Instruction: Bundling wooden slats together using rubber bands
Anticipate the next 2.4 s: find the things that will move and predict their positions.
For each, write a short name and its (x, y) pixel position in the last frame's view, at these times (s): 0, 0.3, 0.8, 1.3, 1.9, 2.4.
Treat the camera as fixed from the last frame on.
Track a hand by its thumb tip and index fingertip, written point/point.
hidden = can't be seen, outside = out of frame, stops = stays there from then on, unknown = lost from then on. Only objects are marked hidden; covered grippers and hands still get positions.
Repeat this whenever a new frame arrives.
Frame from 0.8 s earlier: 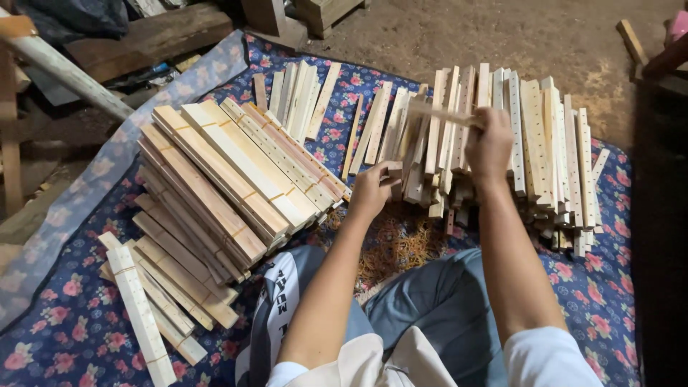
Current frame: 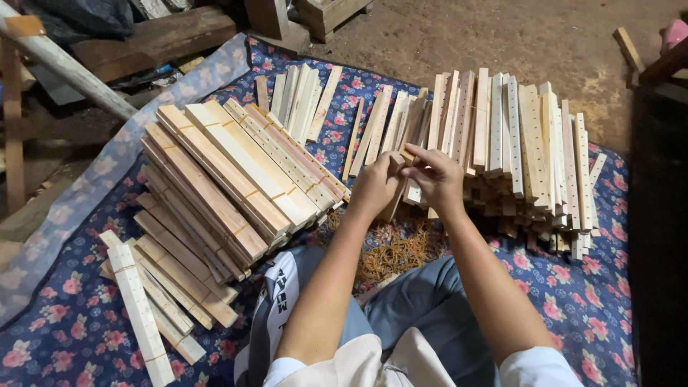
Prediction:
wooden slat: (389, 185) (392, 188) (388, 186) (382, 187) (377, 192) (377, 191)
rubber band: hidden hidden hidden hidden (407, 209) (426, 184)
left hand: (396, 176)/(399, 158) (393, 183)/(402, 176) (400, 177)/(392, 162) (400, 171)/(390, 155) (396, 178)/(392, 159) (389, 181)/(385, 163)
right hand: (402, 169)/(408, 146) (399, 180)/(409, 158) (409, 179)/(411, 180) (392, 234)/(393, 230) (409, 203)/(410, 195) (433, 173)/(431, 152)

